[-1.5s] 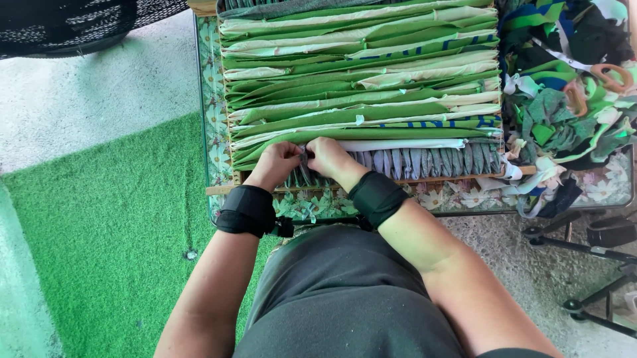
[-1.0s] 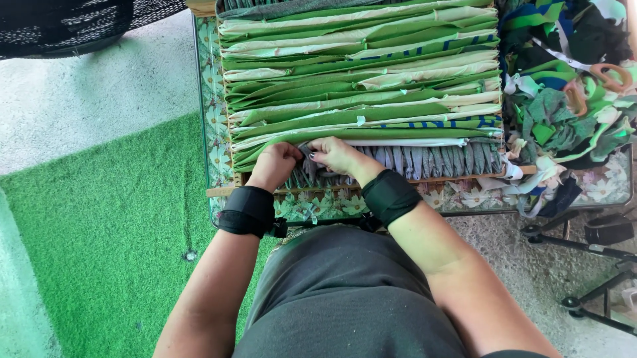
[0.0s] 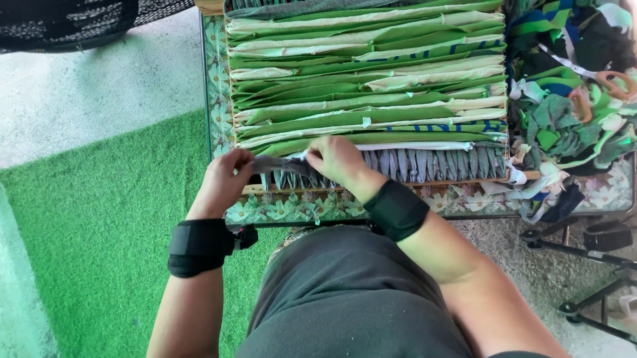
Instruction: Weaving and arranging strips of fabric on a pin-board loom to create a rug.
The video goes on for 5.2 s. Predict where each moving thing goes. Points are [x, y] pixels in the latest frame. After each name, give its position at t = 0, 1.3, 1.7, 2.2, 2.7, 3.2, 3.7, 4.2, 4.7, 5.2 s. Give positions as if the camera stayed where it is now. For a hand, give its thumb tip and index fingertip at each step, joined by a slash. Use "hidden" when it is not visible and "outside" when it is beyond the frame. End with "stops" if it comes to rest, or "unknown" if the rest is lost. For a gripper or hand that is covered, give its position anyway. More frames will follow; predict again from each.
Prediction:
gray fabric strip: [280, 164] [299, 157] [301, 167] [304, 169] [303, 163] [289, 170] [268, 174] [293, 145] [296, 155] [291, 168]
left hand: [253, 166]/[251, 158] [308, 168]/[299, 164] [299, 176]/[297, 171] [296, 169]/[303, 160] [300, 168]/[297, 156] [270, 171]/[275, 164] [237, 172]/[237, 170] [282, 147]/[287, 153] [291, 163]/[287, 164] [287, 172]/[292, 164]
right hand: [308, 161]/[309, 157] [303, 157]/[297, 156] [309, 168]/[309, 160] [313, 169]/[309, 164] [304, 164]/[304, 160] [310, 160]/[310, 160] [304, 161]/[304, 155] [294, 148]/[293, 147] [295, 155]/[295, 142] [296, 166]/[295, 161]

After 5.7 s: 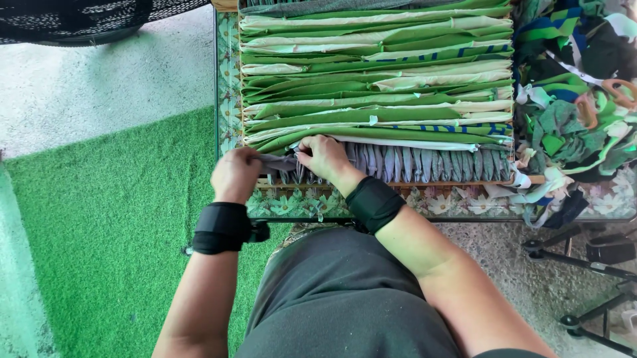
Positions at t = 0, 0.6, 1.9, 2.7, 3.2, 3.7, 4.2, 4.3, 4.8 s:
gray fabric strip: [279, 162] [283, 148] [293, 156] [287, 170] [263, 170] [273, 157] [280, 153] [278, 153] [277, 169]
left hand: [256, 159]/[256, 154] [277, 139]/[275, 140] [292, 167]/[280, 167] [281, 167]/[280, 163] [244, 168]/[246, 168] [266, 151]/[264, 150] [273, 166]/[274, 165] stops
right hand: [297, 155]/[301, 148] [289, 149]/[291, 140] [296, 156]/[296, 146] [292, 164]/[286, 156] [282, 169]/[275, 163] [277, 164]/[274, 156] [285, 155]/[280, 149] [284, 157]/[279, 153] [283, 170]/[281, 168]

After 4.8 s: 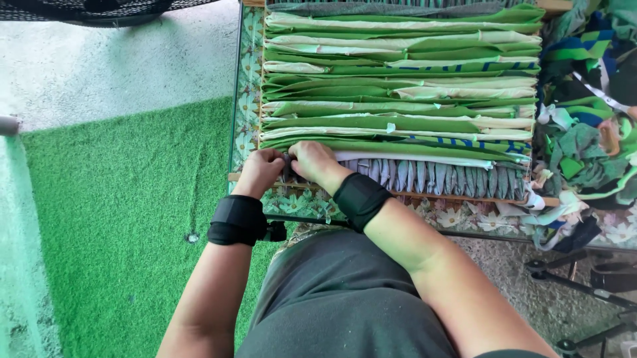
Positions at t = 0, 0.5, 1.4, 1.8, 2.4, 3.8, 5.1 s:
gray fabric strip: [287, 163] [266, 161] [263, 161] [258, 164] [258, 168] [275, 156] [275, 156]
left hand: [282, 161]/[284, 160] [257, 161]/[255, 152] [259, 156]/[261, 162] [258, 167]/[252, 163] [254, 170]/[251, 167] [278, 161]/[276, 162] [307, 164]/[308, 154]
right hand: [293, 165]/[291, 163] [275, 151]/[272, 146] [271, 154]/[267, 152] [267, 159]/[267, 156] [275, 161]/[274, 162] [309, 159]/[309, 155] [386, 161]/[385, 157]

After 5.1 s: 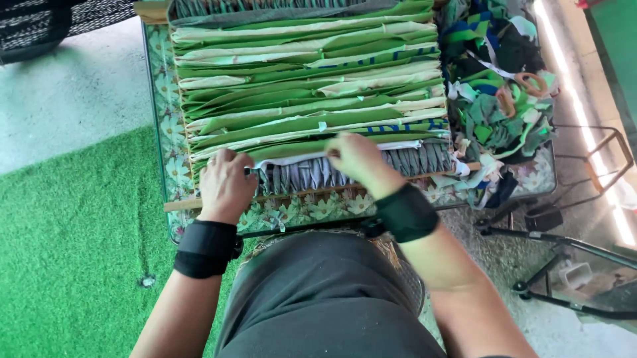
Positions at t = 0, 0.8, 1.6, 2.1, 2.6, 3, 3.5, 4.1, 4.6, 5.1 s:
green and white fabric strip: [318, 151] [318, 151] [318, 151] [499, 116] [615, 126] [467, 138] [484, 155] [480, 152] [493, 149] [486, 153]
left hand: [251, 177]/[250, 167] [205, 180]/[198, 170] [197, 163]/[194, 161] [398, 116]/[400, 90] [407, 153]/[415, 156] [387, 146]/[383, 147] [388, 152]/[374, 149] [384, 152]/[376, 157] [402, 145]/[398, 151] [396, 157]/[395, 157]
right hand: [329, 159]/[327, 156] [343, 176]/[338, 166] [343, 171]/[340, 161] [593, 64]/[609, 23] outside [477, 129]/[476, 125] [431, 145]/[428, 142] [426, 145]/[425, 140] [442, 132]/[446, 120] [424, 147]/[425, 137]

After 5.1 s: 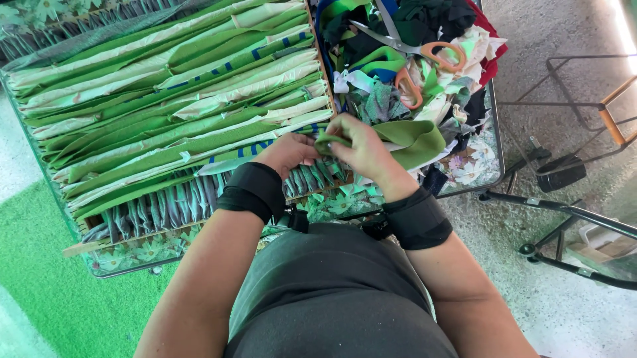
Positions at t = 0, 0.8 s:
right hand: [332, 147]/[329, 135] [318, 148]/[323, 140]

